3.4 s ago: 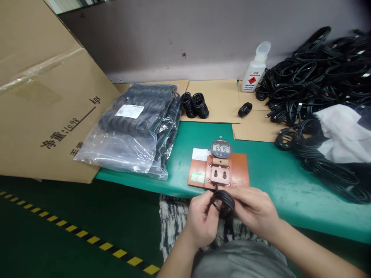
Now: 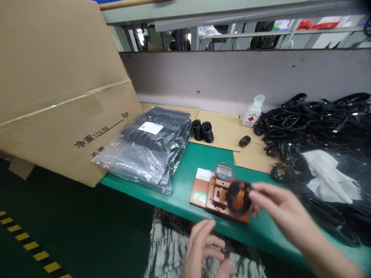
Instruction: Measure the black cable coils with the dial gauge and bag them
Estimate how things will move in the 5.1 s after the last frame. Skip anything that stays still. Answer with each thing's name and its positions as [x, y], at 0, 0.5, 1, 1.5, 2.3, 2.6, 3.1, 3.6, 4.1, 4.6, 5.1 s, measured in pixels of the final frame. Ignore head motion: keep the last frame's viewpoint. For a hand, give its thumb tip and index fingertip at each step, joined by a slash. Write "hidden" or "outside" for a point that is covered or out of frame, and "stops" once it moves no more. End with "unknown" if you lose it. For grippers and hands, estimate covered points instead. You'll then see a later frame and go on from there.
black cable coil: [239, 198] [219, 137] stops
black cable coil: [245, 141] [245, 143] [244, 144] [222, 250] [222, 254] [225, 260] [225, 266] outside [224, 267] [224, 256] [220, 243]
right hand: [243, 189]/[239, 193] [223, 128]/[224, 128] [236, 154]/[240, 142] [223, 275]/[222, 228] [224, 247]/[220, 239] [224, 251]/[218, 244] [220, 259]/[219, 263] [223, 266]/[231, 276] [224, 246]/[228, 261] [225, 232]/[228, 247] [230, 230]/[217, 218]

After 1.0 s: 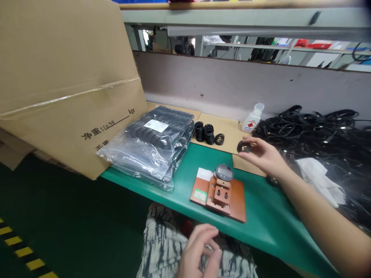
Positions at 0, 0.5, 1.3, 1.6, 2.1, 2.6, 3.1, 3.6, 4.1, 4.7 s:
black cable coil: [245, 147] [221, 243] [221, 247] [223, 252] [223, 258] [226, 274] [222, 259] [223, 249] [220, 237] [218, 229]
right hand: [237, 156]/[240, 145] [221, 267]/[223, 222] [223, 241]/[220, 233] [222, 245]/[217, 238] [220, 251]/[218, 256] [221, 259]/[228, 268] [223, 240]/[225, 254] [225, 227]/[227, 241] [229, 225]/[218, 213] [226, 219]/[217, 204]

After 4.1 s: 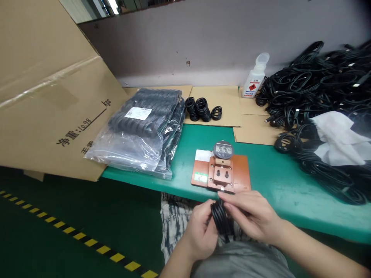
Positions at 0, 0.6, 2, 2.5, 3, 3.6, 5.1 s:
black cable coil: [221, 218] [219, 210] [219, 205] [219, 204] [218, 223] [222, 223] [209, 218]
left hand: [221, 212]/[224, 225] [218, 205]/[217, 218] [221, 204]/[222, 211] [221, 204]/[222, 212] [225, 221]/[233, 227] [226, 233]/[234, 215] [218, 218]/[215, 207]
right hand: [231, 205]/[216, 196] [228, 198]/[215, 187] [229, 194]/[216, 185] [229, 194]/[216, 185] [227, 207]/[225, 200] [225, 215]/[223, 219] [222, 219]/[212, 214]

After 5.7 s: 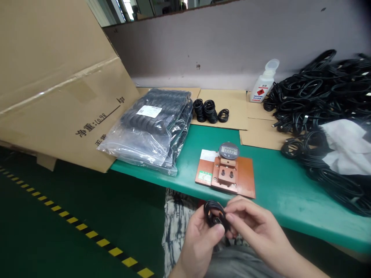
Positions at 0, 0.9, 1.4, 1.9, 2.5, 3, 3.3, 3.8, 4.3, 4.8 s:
black cable coil: [216, 216] [228, 216] [226, 230] [224, 218] [219, 201] [218, 196] [219, 195] [219, 192] stops
left hand: [224, 225]/[223, 215] [234, 235]/[221, 204] [238, 253]/[228, 205] [231, 244]/[228, 195] [220, 220]/[227, 182] [220, 215]/[225, 177] [220, 217]/[225, 176] [223, 215]/[223, 172] stops
right hand: [227, 216]/[224, 220] [232, 207]/[227, 208] [228, 206]/[229, 211] [238, 210]/[224, 205] [233, 201]/[221, 191] [233, 200]/[223, 187] [232, 198]/[223, 188] [233, 194]/[223, 185] stops

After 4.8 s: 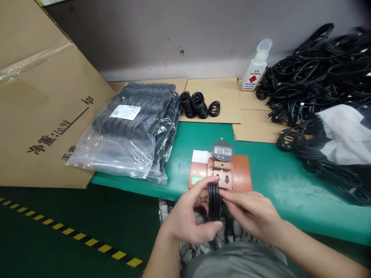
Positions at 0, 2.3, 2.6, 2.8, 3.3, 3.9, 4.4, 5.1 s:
black cable coil: [214, 202] hidden [207, 241] [199, 246] [170, 276] [195, 275] outside outside
stack of black cable coils: [199, 105] [195, 106] [195, 108] [200, 100] outside outside outside outside
right hand: [230, 201]/[218, 196] [191, 110]/[190, 105] [191, 109]/[190, 104] [193, 105]/[194, 88] outside/[191, 219] outside/[211, 229] outside/[207, 239] outside/[210, 252]

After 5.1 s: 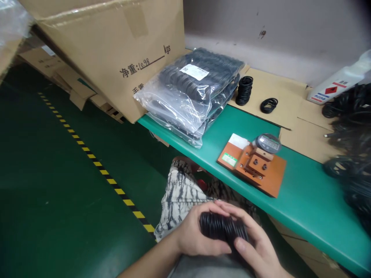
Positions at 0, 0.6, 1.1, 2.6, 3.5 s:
black cable coil: [205, 224] [205, 214] [205, 210] hidden hidden
stack of black cable coils: [228, 232] [222, 218] [220, 217] [207, 215] [159, 157]
left hand: [231, 255]/[230, 217] [227, 242]/[219, 208] [227, 227]/[221, 205] unknown
right hand: [237, 237]/[224, 207] [224, 214]/[219, 208] [212, 231]/[222, 190] [205, 195]/[203, 203] [172, 138]/[174, 125]

